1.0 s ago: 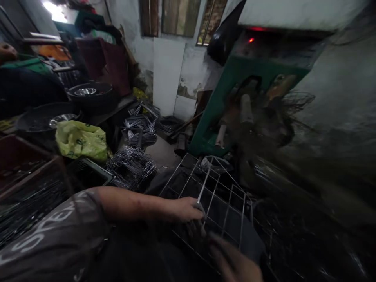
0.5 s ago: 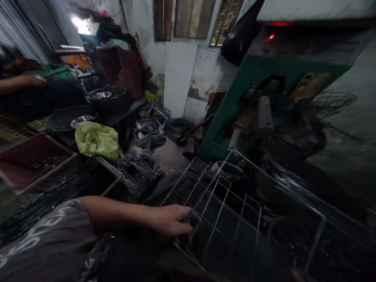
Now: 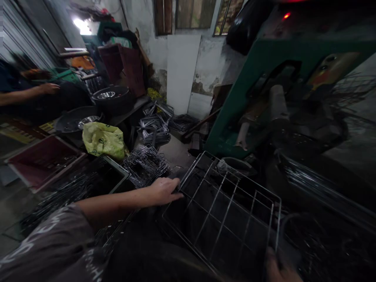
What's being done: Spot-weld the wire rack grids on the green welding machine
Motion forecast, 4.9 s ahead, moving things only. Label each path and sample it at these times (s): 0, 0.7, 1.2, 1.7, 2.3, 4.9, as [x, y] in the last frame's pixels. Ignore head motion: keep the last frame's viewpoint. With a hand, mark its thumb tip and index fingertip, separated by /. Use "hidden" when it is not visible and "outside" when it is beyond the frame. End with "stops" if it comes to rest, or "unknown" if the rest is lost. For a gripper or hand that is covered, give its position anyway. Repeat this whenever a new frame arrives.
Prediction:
wire rack grid: [222, 217] [223, 212] [223, 209] [217, 216] [215, 218] [216, 209]
left hand: [181, 196]/[175, 190] [180, 191]/[175, 189] [178, 188]/[175, 187] [180, 191]/[176, 189] [185, 187]/[181, 185] [188, 185]/[196, 187]

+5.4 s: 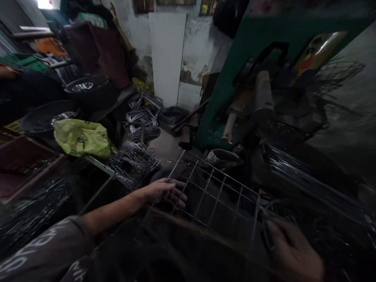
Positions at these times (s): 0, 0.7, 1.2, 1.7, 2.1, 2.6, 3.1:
wire rack grid: [204, 205] [201, 210] [201, 208] [200, 202] [197, 201] [205, 194] [210, 191]
small rectangular wire loop: hidden [216, 179] [220, 179] [218, 175] [213, 175] [217, 163] [219, 156]
left hand: [175, 186]/[185, 186] [172, 186]/[184, 186] [172, 187]/[183, 188] [165, 188]/[179, 188] [161, 188]/[175, 188] [170, 177]/[182, 179] [178, 170]/[189, 172]
right hand: [270, 225]/[267, 220] [226, 193]/[222, 189] [230, 191]/[230, 194] [227, 186]/[224, 190] [222, 185]/[220, 186] [226, 169]/[225, 171] [229, 160]/[227, 163]

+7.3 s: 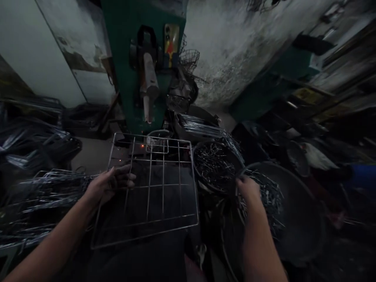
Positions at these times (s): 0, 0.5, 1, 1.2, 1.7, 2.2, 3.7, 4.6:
wire rack grid: [150, 188] [157, 182] [158, 185] [157, 183] [155, 180] [155, 177] [158, 157] [157, 159]
small rectangular wire loop: [157, 145] [160, 150] [163, 151] [161, 149] [156, 148] [154, 146] [153, 129] [154, 129]
left hand: [117, 169]/[129, 168] [122, 169]/[136, 170] [125, 169]/[140, 171] [124, 170]/[140, 170] [121, 171]/[137, 169] [121, 170]/[136, 168] [127, 149]/[139, 148] [126, 150]/[138, 149]

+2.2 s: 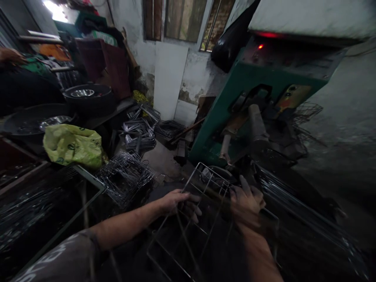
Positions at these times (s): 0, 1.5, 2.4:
wire rack grid: [213, 223] [223, 203] [220, 204]
small rectangular wire loop: [227, 190] [231, 172] [233, 173]
left hand: [190, 193]/[200, 200] [201, 177]/[209, 181] [201, 178]/[208, 182]
right hand: [233, 189]/[231, 189] [238, 170]/[236, 169] [246, 175]/[243, 172]

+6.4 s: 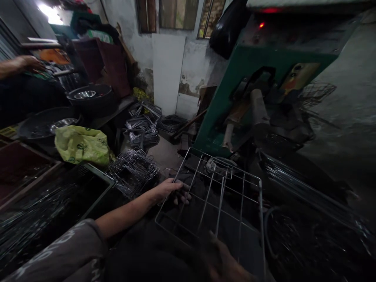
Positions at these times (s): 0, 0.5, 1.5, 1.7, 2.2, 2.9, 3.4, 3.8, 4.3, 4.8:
wire rack grid: [213, 201] [212, 199] [225, 185] [227, 181] [229, 178] [228, 167] [222, 139] [219, 129] [218, 130] [220, 128]
small rectangular wire loop: [222, 168] [221, 167] [232, 152] [233, 147] [233, 145] [228, 134] hidden hidden hidden hidden
straight metal rod: [220, 205] [213, 197] [225, 185] [227, 179] [229, 176] [230, 168] [223, 138] [221, 128] [221, 128] hidden
left hand: [184, 183]/[187, 188] [182, 184]/[187, 188] [194, 170]/[199, 175] [195, 166]/[200, 171] [199, 163]/[203, 167] [200, 156]/[203, 160] [200, 137]/[203, 139] [197, 130]/[202, 130] [198, 129]/[203, 131] [205, 154]/[204, 142]
right hand: [208, 256]/[209, 235] [211, 255]/[199, 230] [220, 233]/[214, 212] [223, 225]/[217, 206] [225, 220]/[221, 201] [236, 207]/[228, 188] unknown

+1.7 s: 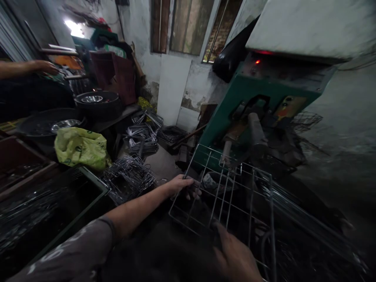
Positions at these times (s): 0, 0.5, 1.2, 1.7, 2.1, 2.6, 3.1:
wire rack grid: [224, 198] [226, 195] [226, 184] [221, 156] [218, 146] [217, 147] [219, 145]
small rectangular wire loop: [231, 164] [231, 163] [226, 152] hidden hidden hidden hidden
straight metal rod: [224, 197] [226, 193] [227, 186] [222, 154] [220, 145] [220, 145] hidden
left hand: [194, 180]/[198, 185] [198, 177]/[202, 182] [199, 170]/[202, 175] [200, 151]/[203, 154] [197, 144]/[202, 145] [198, 144]/[203, 145] [204, 169]/[203, 156]
right hand: [219, 246]/[213, 224] [221, 241]/[217, 220] [232, 227]/[225, 205] unknown

